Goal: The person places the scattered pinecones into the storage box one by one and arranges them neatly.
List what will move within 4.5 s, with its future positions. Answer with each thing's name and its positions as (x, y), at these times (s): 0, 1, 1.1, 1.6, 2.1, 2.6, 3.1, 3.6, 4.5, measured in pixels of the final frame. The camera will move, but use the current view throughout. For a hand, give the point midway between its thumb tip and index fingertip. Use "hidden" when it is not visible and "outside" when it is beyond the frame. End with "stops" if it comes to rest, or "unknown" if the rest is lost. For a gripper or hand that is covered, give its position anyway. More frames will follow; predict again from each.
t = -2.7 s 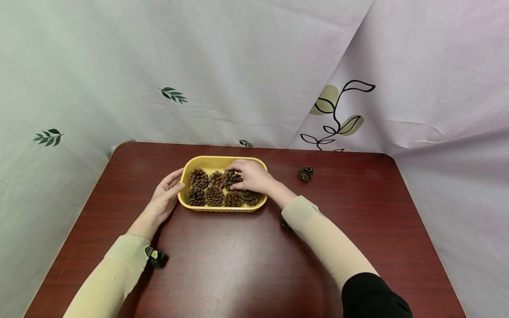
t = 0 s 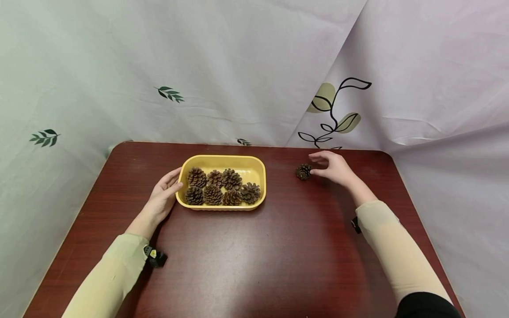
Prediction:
brown pinecone: (303, 172) (303, 171) (303, 171) (303, 170) (301, 164) (290, 159) (274, 159) (258, 163) (248, 170)
right hand: (307, 163) (303, 170) (303, 170) (303, 168) (299, 160) (285, 155) (270, 156) (253, 161) (241, 170)

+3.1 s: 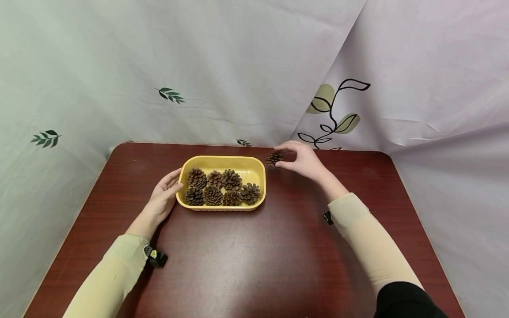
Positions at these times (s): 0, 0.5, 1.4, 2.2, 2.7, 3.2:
brown pinecone: (274, 159) (258, 163) (249, 171) (249, 174) stops
right hand: (270, 156) (253, 162) (241, 171) (241, 174) stops

